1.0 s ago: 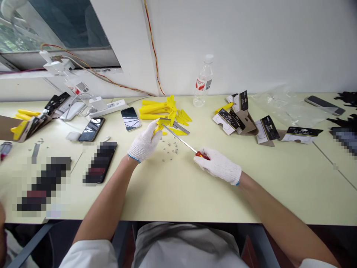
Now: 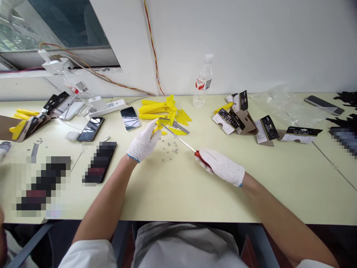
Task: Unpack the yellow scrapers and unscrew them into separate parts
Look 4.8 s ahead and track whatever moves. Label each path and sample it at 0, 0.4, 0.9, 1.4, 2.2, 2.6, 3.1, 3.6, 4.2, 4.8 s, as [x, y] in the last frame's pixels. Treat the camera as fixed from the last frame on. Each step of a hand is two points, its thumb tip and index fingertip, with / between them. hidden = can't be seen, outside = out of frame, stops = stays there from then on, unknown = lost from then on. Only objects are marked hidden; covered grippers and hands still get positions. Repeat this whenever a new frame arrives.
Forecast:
red-handled screwdriver: [192, 149] [193, 148] [193, 148] [193, 148] [193, 148] [202, 140] [209, 134] stops
yellow scraper: [157, 129] [158, 129] [158, 129] [158, 129] [158, 128] [156, 126] [163, 131] [164, 137] [158, 142] [138, 126]
left hand: [159, 132]/[159, 122] [159, 132]/[160, 123] [159, 132]/[160, 124] [159, 133]/[160, 125] [159, 133]/[160, 124] [158, 131]/[158, 123] [165, 136]/[166, 130] [168, 142]/[169, 138] [168, 139]/[165, 141] [142, 118]/[139, 119]
right hand: [194, 154]/[201, 162] [194, 154]/[201, 160] [194, 155]/[200, 162] [193, 155]/[202, 160] [196, 152]/[200, 162] [206, 144]/[212, 153] [209, 138]/[213, 138] [173, 134]/[171, 135] [177, 146]/[176, 148] [196, 139]/[206, 134]

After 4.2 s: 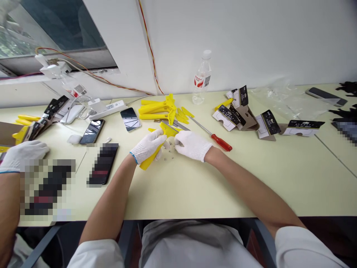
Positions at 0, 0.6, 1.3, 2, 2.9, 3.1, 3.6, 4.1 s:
red-handled screwdriver: [210, 134] [210, 133] [208, 134] [204, 132] [199, 138] [194, 141] [192, 143] [194, 145]
yellow scraper: [160, 141] [139, 127] [138, 131] [146, 131] [138, 128] [151, 129] [152, 130] [154, 131]
left hand: [169, 138]/[166, 140] [142, 118]/[139, 120] [149, 125]/[141, 131] [154, 126]/[149, 134] [147, 123]/[143, 130] [157, 130]/[152, 137] [157, 131]/[152, 138] [159, 131]/[156, 135]
right hand: [178, 145]/[177, 147] [197, 137]/[207, 132] [208, 140]/[217, 144] [205, 140]/[210, 145] [204, 140]/[203, 149] [198, 144]/[202, 154] [197, 146]/[202, 155] [199, 145]/[202, 159]

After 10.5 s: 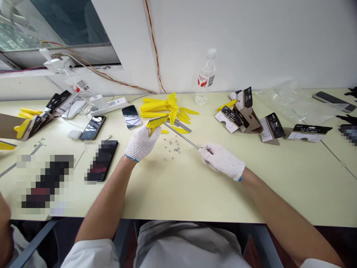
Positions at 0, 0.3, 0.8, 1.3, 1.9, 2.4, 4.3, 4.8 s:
red-handled screwdriver: [194, 144] [194, 145] [194, 145] [195, 145] [195, 145] [209, 136] [214, 130] [214, 130]
yellow scraper: [153, 128] [153, 128] [153, 128] [153, 129] [154, 129] [152, 128] [155, 141] [153, 145]
right hand: [195, 149]/[205, 158] [195, 150]/[206, 157] [196, 148]/[202, 159] [197, 147]/[203, 159] [196, 151]/[206, 156] [211, 139]/[218, 145] [172, 133]/[174, 129] [172, 137]/[173, 140]

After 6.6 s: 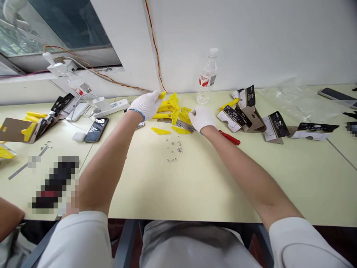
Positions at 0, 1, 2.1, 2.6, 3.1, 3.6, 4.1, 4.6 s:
yellow scraper: [231, 103] [231, 103] [231, 103] [226, 105] [241, 93] [206, 102] [191, 106] [183, 111]
black and white cardboard sleeve: [247, 98] [247, 98] [247, 98] [246, 93] [246, 86] [204, 101] [192, 107] [188, 108]
left hand: [159, 101]/[159, 98] [161, 105]/[165, 103] [153, 152]/[151, 155] [149, 139]/[147, 148] [151, 146]/[151, 150] [183, 106]/[180, 104] [177, 102]/[167, 117] [171, 97]/[157, 112]
right hand: [192, 114]/[190, 117] [134, 158]/[131, 160] [243, 133]/[238, 135] [221, 84]/[231, 93] [247, 73]/[243, 98] [204, 125]/[198, 119] [192, 129]/[186, 124] [195, 117]/[194, 112]

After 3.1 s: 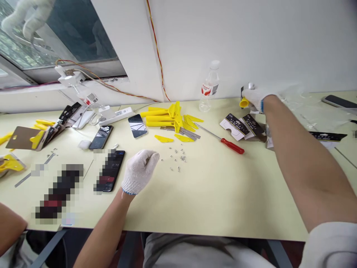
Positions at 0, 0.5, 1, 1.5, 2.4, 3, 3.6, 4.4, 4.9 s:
red-handled screwdriver: [220, 138] [220, 138] [220, 138] [220, 138] [220, 138] [220, 138] [224, 136] [201, 150] [201, 151]
yellow scraper: [245, 101] [209, 111] [195, 115] [188, 121] [160, 108] [190, 132] [159, 130] [167, 137] [166, 138]
black and white cardboard sleeve: [249, 94] [208, 111] [196, 116] [192, 118] [285, 113] [271, 119] stops
left hand: [155, 155]/[156, 159] [188, 116]/[185, 114] [181, 113]/[172, 126] [176, 108]/[162, 122] [140, 93]/[137, 102] unknown
right hand: [250, 82]/[246, 106] [208, 133]/[202, 128] [196, 137]/[190, 132] [199, 126]/[199, 121] [284, 121]/[285, 117] [187, 154]/[190, 159] [226, 138]/[229, 143] [206, 157]/[212, 165] [205, 157]/[212, 165]

